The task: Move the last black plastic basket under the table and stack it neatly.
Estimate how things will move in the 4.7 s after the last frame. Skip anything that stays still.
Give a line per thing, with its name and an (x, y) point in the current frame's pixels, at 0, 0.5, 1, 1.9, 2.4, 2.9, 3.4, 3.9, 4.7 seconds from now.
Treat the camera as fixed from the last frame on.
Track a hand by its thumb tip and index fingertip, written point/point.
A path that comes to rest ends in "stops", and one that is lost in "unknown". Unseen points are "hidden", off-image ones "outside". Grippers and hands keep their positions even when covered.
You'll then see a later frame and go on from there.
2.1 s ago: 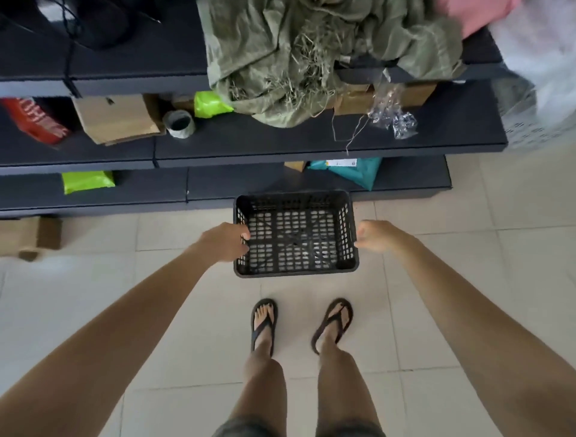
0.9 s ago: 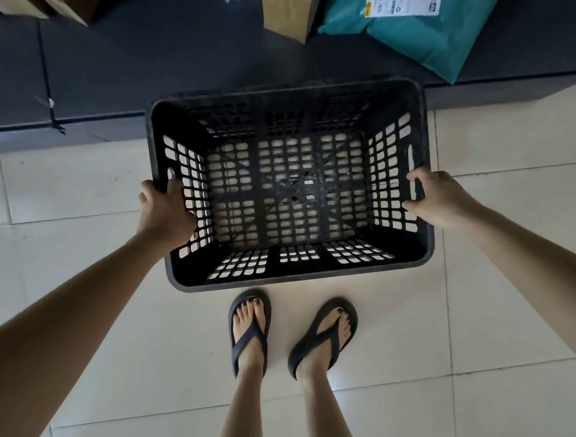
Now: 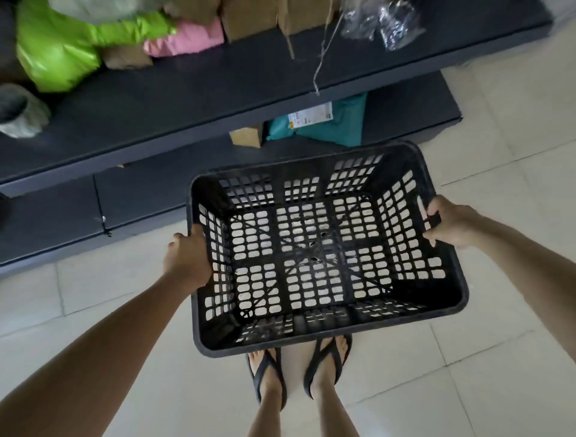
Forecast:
black plastic basket: (320, 250) outside outside outside outside outside outside outside outside
left hand: (192, 260)/(196, 237) (307, 201)/(308, 171) outside unknown
right hand: (429, 235)/(430, 215) outside unknown

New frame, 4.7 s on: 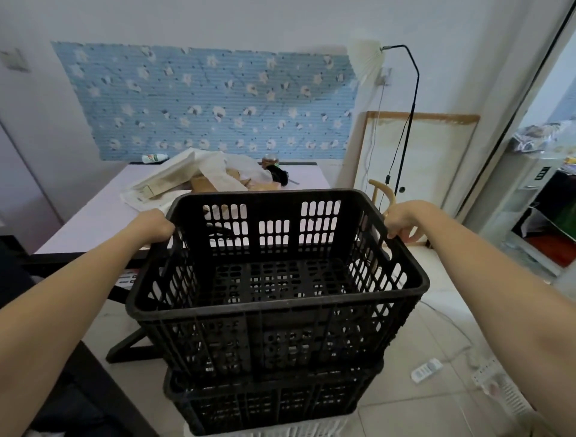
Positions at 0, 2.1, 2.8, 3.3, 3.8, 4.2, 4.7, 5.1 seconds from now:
black plastic basket: (275, 281) (275, 264) (267, 259) (273, 259) stops
left hand: (165, 230)/(158, 235) (189, 384)/(183, 353) (191, 386)/(182, 363) (187, 416)/(158, 380) (215, 417)/(192, 391) (217, 415)/(204, 390) (219, 419)/(208, 401) (219, 419)/(207, 400)
right hand: (393, 235)/(389, 237) (355, 352)/(366, 337) (356, 352)/(371, 320) (351, 354)/(370, 325) (325, 407)/(342, 370) (328, 389)/(342, 372) (329, 387)/(338, 377) (326, 389)/(343, 375)

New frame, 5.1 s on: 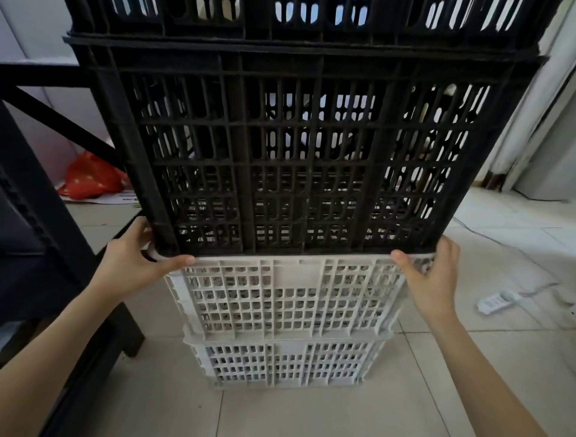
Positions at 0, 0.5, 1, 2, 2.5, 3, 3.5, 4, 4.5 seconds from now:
left hand: (197, 261)/(178, 222) (201, 263)/(171, 221) (193, 259)/(162, 221) (192, 262)/(168, 224) (193, 258)/(165, 215) (156, 63)/(104, 42) (150, 29)/(95, 31) outside/(99, 36) (157, 20)/(124, 40)
right hand: (390, 252)/(420, 233) (397, 249)/(421, 233) (384, 294)/(414, 258) (364, 337)/(387, 336) unknown

